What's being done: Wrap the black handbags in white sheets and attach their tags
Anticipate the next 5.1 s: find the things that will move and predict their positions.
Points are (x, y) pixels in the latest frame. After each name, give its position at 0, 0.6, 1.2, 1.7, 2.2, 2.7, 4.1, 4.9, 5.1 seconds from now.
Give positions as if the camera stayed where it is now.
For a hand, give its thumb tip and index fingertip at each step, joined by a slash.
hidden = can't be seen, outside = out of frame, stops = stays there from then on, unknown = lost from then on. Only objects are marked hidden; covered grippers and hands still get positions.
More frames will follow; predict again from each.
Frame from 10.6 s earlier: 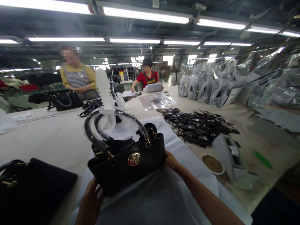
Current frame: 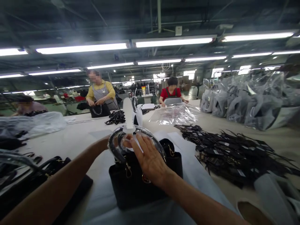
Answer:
black handbag with gold emblem: (144, 177) (142, 183) (144, 182) (140, 187) (139, 179) (142, 180) (145, 181) (143, 173) (141, 174)
white wrapping sheet: (152, 203) (140, 219) outside (146, 224) outside outside outside (143, 207) (139, 197)
left hand: (133, 145)/(132, 143) (120, 182)/(124, 181) (141, 165)/(143, 171) (144, 169)/(146, 175) (145, 170)/(148, 174) (148, 169)/(146, 172) (146, 166)/(146, 171) (141, 151)/(143, 152) (147, 178)/(151, 169)
right hand: (141, 154)/(131, 141) (144, 154)/(143, 157) (145, 172)/(144, 174) (151, 193)/(143, 186) outside/(240, 216) outside outside (151, 154)/(145, 153) (150, 150)/(147, 149)

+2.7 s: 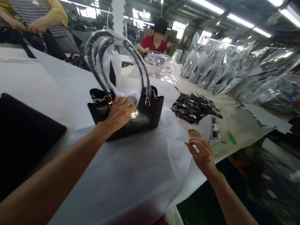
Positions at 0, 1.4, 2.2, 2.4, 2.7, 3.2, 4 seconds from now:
black handbag with gold emblem: (127, 116) (130, 117) (131, 107) (128, 107) (129, 108) (128, 109) (129, 114)
white wrapping sheet: (127, 159) (128, 161) (131, 130) (127, 124) (126, 119) (130, 121) (129, 127)
left hand: (133, 107)/(131, 111) (131, 104)/(131, 110) (128, 84)/(130, 88) (135, 109)/(138, 104) (137, 109)/(134, 94) (139, 103)/(138, 99) (132, 104)/(133, 107)
right hand: (187, 143)/(189, 144) (155, 163)/(154, 158) (138, 91)/(131, 91) (138, 87)/(133, 88) (134, 87)/(133, 85) (137, 92)/(133, 90) (136, 109)/(131, 108)

